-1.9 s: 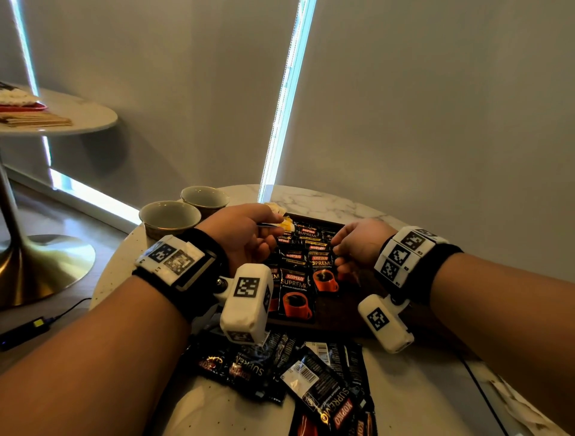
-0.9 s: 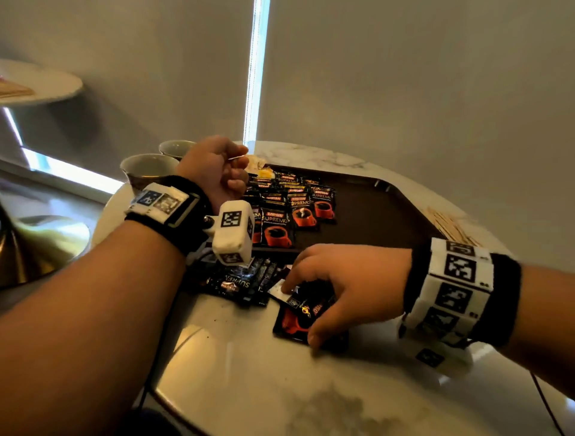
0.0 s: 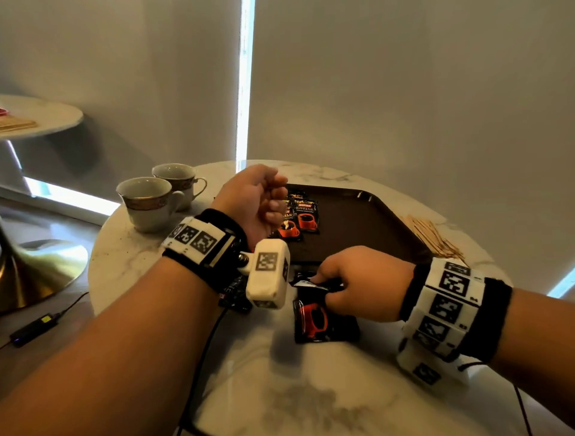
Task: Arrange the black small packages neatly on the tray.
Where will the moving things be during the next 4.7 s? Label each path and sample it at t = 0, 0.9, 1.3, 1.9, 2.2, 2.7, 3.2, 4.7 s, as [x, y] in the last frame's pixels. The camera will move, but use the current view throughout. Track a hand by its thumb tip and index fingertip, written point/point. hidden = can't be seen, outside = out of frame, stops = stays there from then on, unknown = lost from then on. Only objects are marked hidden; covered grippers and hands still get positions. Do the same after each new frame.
black coffee sachet: [314, 283] [310, 224] [270, 217] [267, 221] [263, 217] [282, 224] hidden hidden
black coffee sachet: [325, 323] [325, 323] [333, 336] [339, 268] [328, 245] [309, 204] hidden hidden
black coffee sachet: [311, 288] [311, 288] [311, 288] [311, 288] [299, 279] [345, 234] hidden hidden
bunch of black coffee sachets: [235, 295] hidden hidden hidden hidden hidden hidden [199, 294]
left hand: [277, 175]/[284, 183] [321, 210]/[329, 211] [277, 197]/[287, 196] [274, 199]/[287, 197] [269, 196]/[284, 193] [293, 199]/[304, 202] [289, 175]/[317, 191] [136, 150]/[165, 161]
right hand: [319, 296]/[308, 285] [309, 229]/[306, 246] [309, 331]/[308, 268] [340, 272]/[333, 266] [280, 299]/[295, 275] [324, 214]/[307, 206] [275, 195]/[276, 204] [212, 319]/[162, 283]

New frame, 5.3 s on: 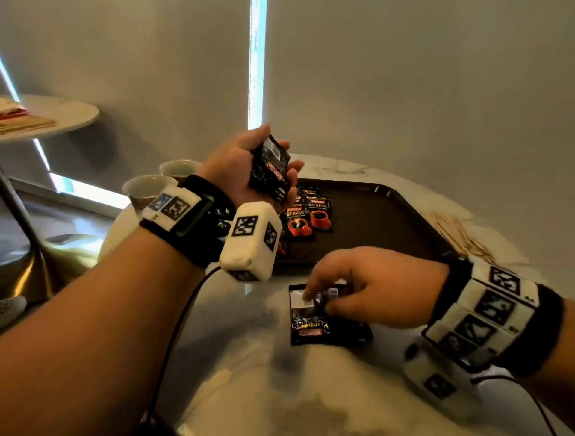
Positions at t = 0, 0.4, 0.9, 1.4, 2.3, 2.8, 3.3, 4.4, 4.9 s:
bunch of black coffee sachets: [323, 318] [320, 317] [335, 299] [318, 207] [323, 207] [328, 206] [321, 214] [271, 185] [264, 179]
black coffee sachet: hidden hidden hidden hidden hidden hidden hidden [342, 186] [331, 209]
left hand: [272, 130]/[291, 149] [283, 145]/[301, 160] [281, 154]/[295, 169] [322, 167]/[348, 197] [326, 181]/[353, 194] [320, 183]/[349, 194] [328, 191]/[346, 198] [283, 159]/[283, 161] [272, 155]/[270, 155]
right hand: [321, 303]/[297, 296] [313, 319]/[327, 281] [341, 292]/[329, 280] [329, 208]/[324, 180] [316, 246]/[331, 201] [318, 242]/[339, 200] [313, 244]/[328, 203] [344, 208]/[342, 203] [344, 226]/[340, 218]

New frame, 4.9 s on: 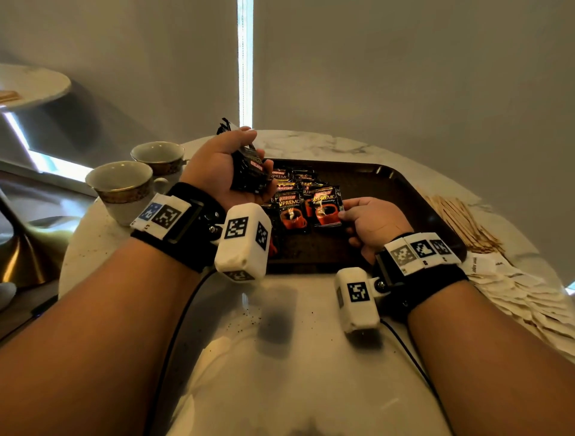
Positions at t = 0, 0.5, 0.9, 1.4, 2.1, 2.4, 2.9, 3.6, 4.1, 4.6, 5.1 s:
bunch of black coffee sachets: [249, 165] [252, 168] [253, 168] [254, 170] [286, 200] [287, 205] [284, 204] [242, 163] stops
black coffee sachet: [326, 206] [317, 209] [316, 210] [310, 202] stops
black coffee sachet: hidden hidden hidden hidden [310, 182] [314, 187] [329, 170] [301, 212] [292, 217] stops
left hand: [258, 136]/[255, 136] [264, 135]/[266, 146] [262, 132]/[264, 144] [254, 145]/[267, 139] [299, 179]/[314, 176] [303, 178]/[315, 183] [304, 168]/[320, 186] [237, 114]/[245, 133] [244, 139]/[247, 134] [241, 143]/[248, 129] [242, 144]/[248, 131]
right hand: [340, 215]/[337, 206] [338, 216]/[333, 208] [337, 214]/[334, 207] [338, 210]/[336, 210] [322, 207]/[317, 172] [327, 202]/[319, 176] [329, 189]/[321, 184] [321, 223]/[320, 212] [316, 227]/[310, 219] [311, 228]/[304, 224] [312, 225]/[304, 218]

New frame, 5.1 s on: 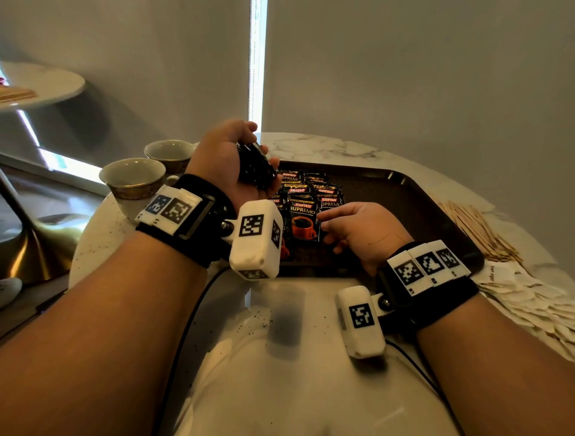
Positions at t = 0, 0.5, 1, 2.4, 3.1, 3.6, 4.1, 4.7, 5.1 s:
bunch of black coffee sachets: [255, 165] [285, 178] [297, 208] [300, 218] [302, 220] [302, 219] [307, 202] [305, 204] [283, 194]
black coffee sachet: hidden [303, 162] [352, 193] [352, 222] [344, 223] [338, 223] stops
black coffee sachet: hidden hidden hidden hidden hidden hidden hidden [317, 199] [349, 175]
left hand: [257, 143]/[263, 131] [285, 163]/[303, 147] [317, 187]/[325, 192] [315, 191]/[309, 192] [316, 191]/[317, 191] [316, 189]/[317, 189] [315, 177]/[324, 171] [309, 175]/[326, 180] [290, 171]/[309, 166]
right hand: [324, 227]/[317, 220] [340, 205]/[336, 179] [350, 195]/[341, 178] [356, 228]/[356, 203] [353, 220]/[353, 204] [354, 212]/[350, 198] [353, 201]/[351, 182] [334, 213]/[325, 185] [357, 183]/[351, 183]

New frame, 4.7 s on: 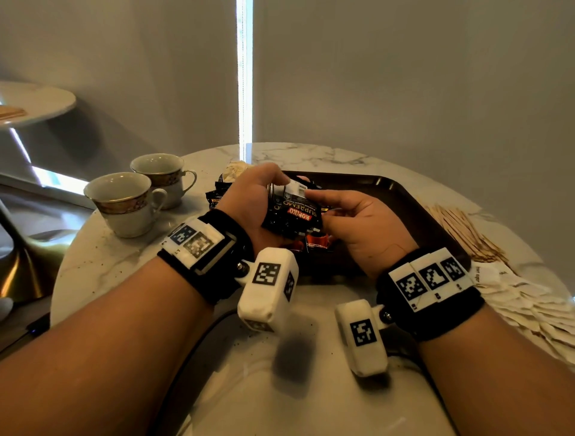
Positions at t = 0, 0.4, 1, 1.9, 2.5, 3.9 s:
bunch of black coffee sachets: [289, 212] [268, 203] [247, 190] [250, 190] [268, 194] [268, 197]
black coffee sachet: [301, 207] [331, 183] [299, 228] [290, 234] [293, 240] [293, 240]
left hand: [291, 183]/[310, 187] [273, 180]/[292, 174] [251, 166]/[268, 157] [253, 165]/[269, 164] [262, 177]/[283, 170] [276, 166]/[288, 177]
right hand: [317, 219]/[306, 193] [339, 190]/[333, 190] [318, 230]/[312, 214] [311, 234]/[308, 228] [327, 214]/[326, 215] [343, 216]/[346, 212]

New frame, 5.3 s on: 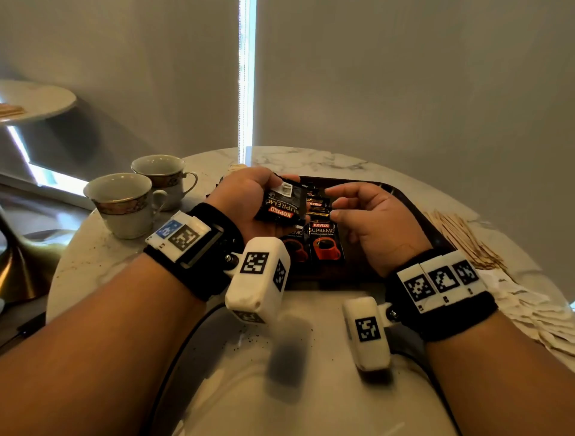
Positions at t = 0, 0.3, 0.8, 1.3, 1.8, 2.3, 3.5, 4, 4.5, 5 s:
bunch of black coffee sachets: [282, 201] [286, 203] [282, 214] hidden hidden hidden hidden hidden hidden hidden
black coffee sachet: hidden [296, 201] [298, 203] [312, 224] [298, 246] [295, 247] [297, 251] stops
black coffee sachet: hidden hidden hidden [233, 175] [238, 178] [243, 182] [329, 191] [335, 240] [324, 252] [323, 253]
left hand: [276, 187]/[299, 183] [283, 187]/[299, 181] [291, 194]/[293, 202] [227, 151]/[255, 164] [232, 154]/[264, 170] [238, 157]/[268, 175] [298, 188]/[296, 198] [299, 186]/[303, 204] [298, 190]/[301, 204] [261, 160]/[266, 170]
right hand: [333, 216]/[328, 195] [312, 228]/[304, 198] [318, 210]/[310, 202] [326, 214]/[331, 207] [314, 233]/[315, 223] [312, 237]/[313, 226] [343, 191]/[340, 187] [342, 222]/[343, 219] [336, 235]/[335, 230] [345, 184]/[341, 202]

